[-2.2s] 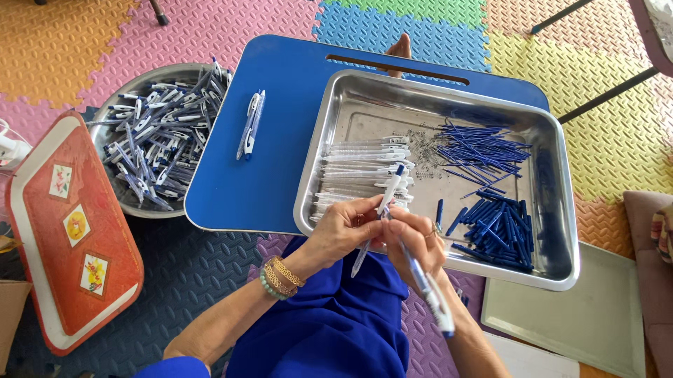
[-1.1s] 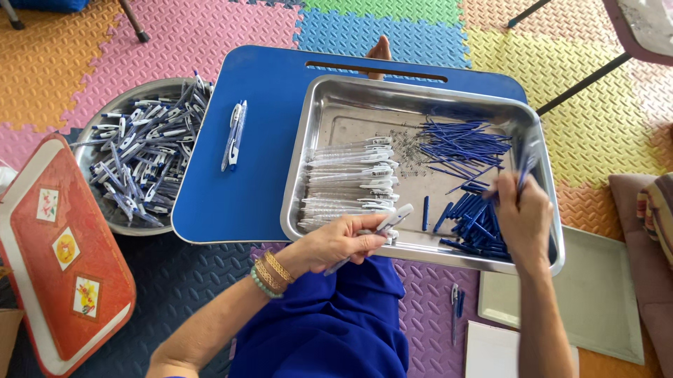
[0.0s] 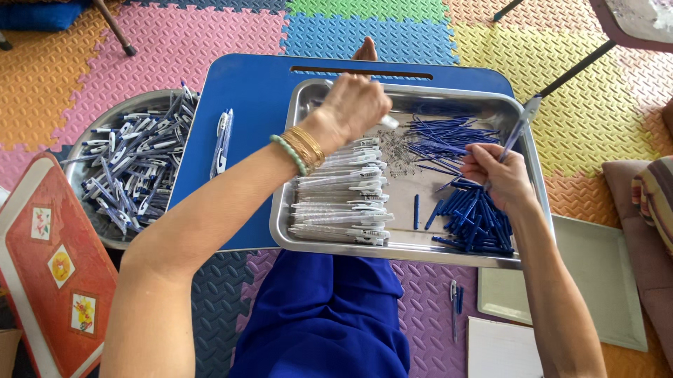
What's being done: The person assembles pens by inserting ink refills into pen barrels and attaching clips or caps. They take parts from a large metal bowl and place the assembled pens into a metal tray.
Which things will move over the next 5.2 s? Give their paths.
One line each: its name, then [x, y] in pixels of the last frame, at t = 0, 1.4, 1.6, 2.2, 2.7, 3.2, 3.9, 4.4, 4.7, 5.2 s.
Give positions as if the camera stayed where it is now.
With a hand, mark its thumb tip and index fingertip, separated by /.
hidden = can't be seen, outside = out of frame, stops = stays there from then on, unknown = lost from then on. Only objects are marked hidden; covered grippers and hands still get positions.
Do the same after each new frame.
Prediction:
blue and white retractable pen: [514, 136] [511, 153] [506, 153] [482, 205] [429, 214] [426, 218] [437, 241] [430, 228] [427, 237] [429, 240]
clear pen with white clip: [218, 144] hidden [218, 133] [224, 154] [331, 213] [339, 220] [343, 233] stops
left hand: [367, 108]/[365, 112] [257, 114]/[251, 94] [236, 152]/[219, 143] [236, 164]/[229, 144] [347, 216]/[351, 205] [355, 225]/[355, 207] [356, 233]/[362, 216] [356, 236]/[366, 213] stops
right hand: [475, 146]/[468, 145] [487, 154]/[480, 153] [479, 169]/[468, 172] [443, 194]/[426, 220] [368, 206]/[378, 203] [360, 210]/[371, 209] [373, 219]/[372, 225] [368, 221]/[378, 218] stops

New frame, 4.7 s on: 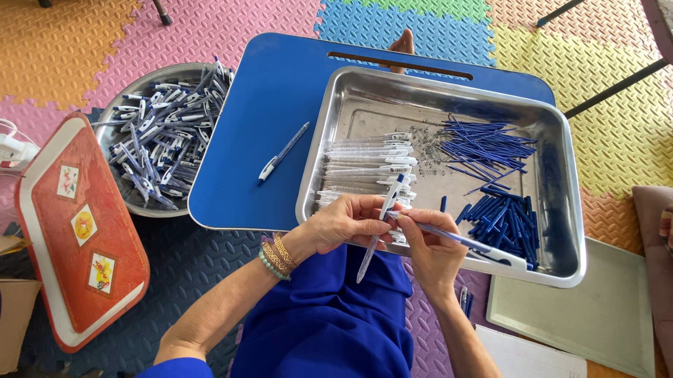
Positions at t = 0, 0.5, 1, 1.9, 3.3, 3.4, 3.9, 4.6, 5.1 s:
blue and white retractable pen: [463, 240] [464, 244] [421, 281] [629, 161] [566, 143] [566, 141] [574, 151] [447, 195] [430, 194]
clear pen with white clip: [380, 227] [379, 227] [382, 219] [392, 224] [424, 101] [414, 104] hidden hidden hidden
clear pen with white clip: [283, 153] [283, 153] [283, 153] [283, 153] [283, 153] [283, 153] [294, 155] [324, 161] [390, 231]
left hand: [389, 230]/[400, 208] [389, 228]/[401, 207] [396, 220]/[399, 197] [408, 227]/[426, 219] [429, 115]/[425, 116] [419, 110]/[424, 112] [360, 118]/[369, 106] [340, 179]/[334, 155] [393, 237]/[399, 202]
right hand: [398, 219]/[409, 216] [399, 219]/[412, 217] [388, 232]/[386, 228] [586, 161]/[569, 168] [535, 146]/[524, 152] [537, 144]/[525, 151] [545, 156]/[546, 186] [418, 203]/[400, 204] [397, 211]/[398, 222]

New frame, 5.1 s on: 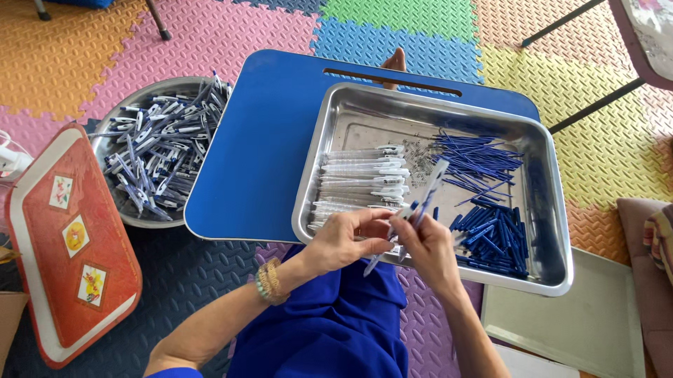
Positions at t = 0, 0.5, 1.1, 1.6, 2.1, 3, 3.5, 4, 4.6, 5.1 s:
blue and white retractable pen: [425, 204] [465, 239] [468, 243] [471, 264] [475, 181] [534, 198] [492, 170] [538, 143] [534, 146] [528, 153]
clear pen with white clip: [387, 239] [384, 237] [385, 242] [384, 250] [387, 268] [390, 266] [383, 241] [391, 171] [364, 171] hidden
thin blue ink refill: hidden hidden hidden hidden hidden [450, 213] [445, 198] hidden hidden hidden
left hand: [390, 245]/[395, 211] [392, 239]/[399, 219] [394, 242]/[401, 217] [395, 246]/[407, 229] [396, 270]/[425, 235] [408, 258]/[431, 227] [401, 235]/[427, 209] [400, 182]/[410, 170] [371, 203]/[381, 188] [313, 166]/[323, 152]
right hand: [394, 220]/[394, 231] [411, 233]/[421, 231] [398, 229]/[411, 228] [421, 238]/[417, 246] [451, 195]/[420, 222] [523, 214]/[524, 210] [479, 176]/[467, 176] [514, 147]/[510, 149] [509, 152]/[506, 154] [510, 164]/[507, 162]

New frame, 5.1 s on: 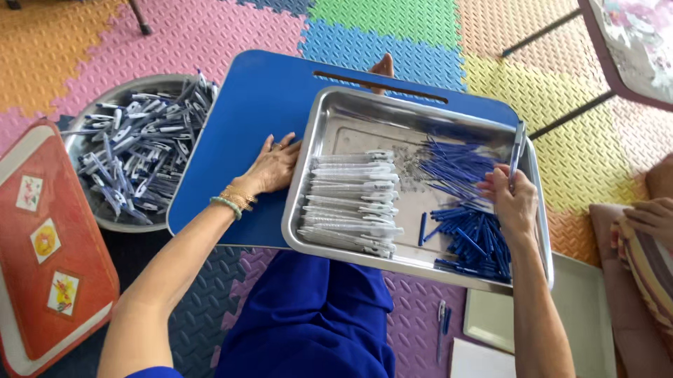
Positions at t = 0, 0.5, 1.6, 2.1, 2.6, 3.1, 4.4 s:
blue and white retractable pen: [515, 158] [515, 161] [401, 202] [445, 207] [453, 241] [453, 244] [540, 190]
clear pen with white clip: hidden [261, 207] [340, 231] [372, 246] [366, 240] [369, 242] [382, 256]
left hand: [304, 168]/[314, 154] [274, 190]/[277, 158] [347, 243]/[342, 237] [376, 252]/[389, 227] [370, 247]/[383, 216] [375, 247]/[383, 214] [392, 256]/[413, 231]
right hand: [499, 168]/[495, 166] [497, 169]/[492, 170] [392, 206]/[371, 203] [415, 211]/[408, 202] [394, 229]/[405, 229] [387, 229]/[401, 230] [514, 199]/[507, 213]

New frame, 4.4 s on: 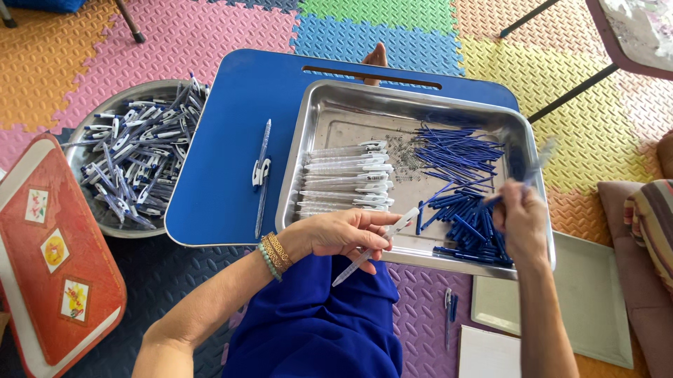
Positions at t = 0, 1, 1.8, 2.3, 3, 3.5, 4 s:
blue and white retractable pen: [533, 171] [529, 137] [535, 139] [490, 172] [393, 242] [411, 190] [458, 220]
clear pen with white clip: [375, 247] [394, 133] [352, 154] hidden hidden hidden hidden
clear pen with white clip: [262, 153] [262, 153] [262, 153] [261, 148] [244, 126] [363, 244] [360, 236]
left hand: [384, 246]/[406, 220] [407, 154]/[407, 150] [366, 165]/[372, 158] [266, 160]/[257, 143] [248, 134]/[246, 125] [346, 240]/[360, 213] [368, 243]/[377, 223]
right hand: [507, 181]/[501, 196] [506, 139]/[495, 144] [512, 144]/[502, 141] unknown

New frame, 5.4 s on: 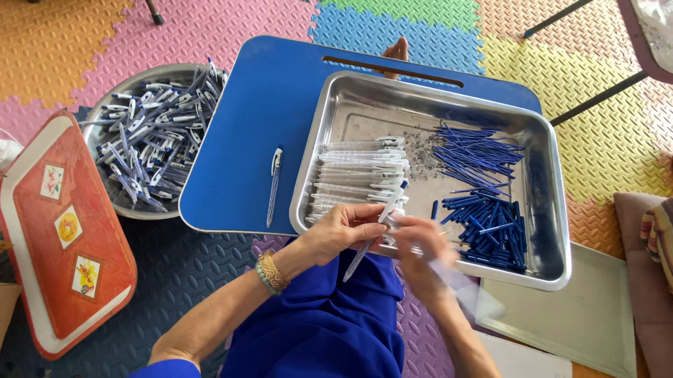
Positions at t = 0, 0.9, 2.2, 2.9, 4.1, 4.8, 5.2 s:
blue and white retractable pen: [452, 278] [506, 160] [526, 178] [504, 177] [551, 201] [462, 214] [462, 217]
clear pen with white clip: [375, 230] [384, 257] [402, 126] [388, 172] hidden hidden hidden
clear pen with white clip: [273, 187] [273, 187] [273, 187] [273, 187] [254, 171] [367, 219] [372, 221]
thin blue ink refill: hidden hidden [456, 170] [445, 179] hidden hidden hidden
left hand: [386, 229]/[393, 206] [393, 258]/[412, 226] [399, 132]/[403, 139] [420, 184]/[424, 176] [269, 164]/[272, 156] [377, 221]/[391, 190] [381, 223]/[394, 194]
right hand: [400, 233]/[394, 234] [485, 173]/[457, 191] [485, 185]/[479, 185] [472, 183]/[467, 182] [530, 190]/[490, 199] [397, 207]/[403, 202] [392, 210]/[399, 206]

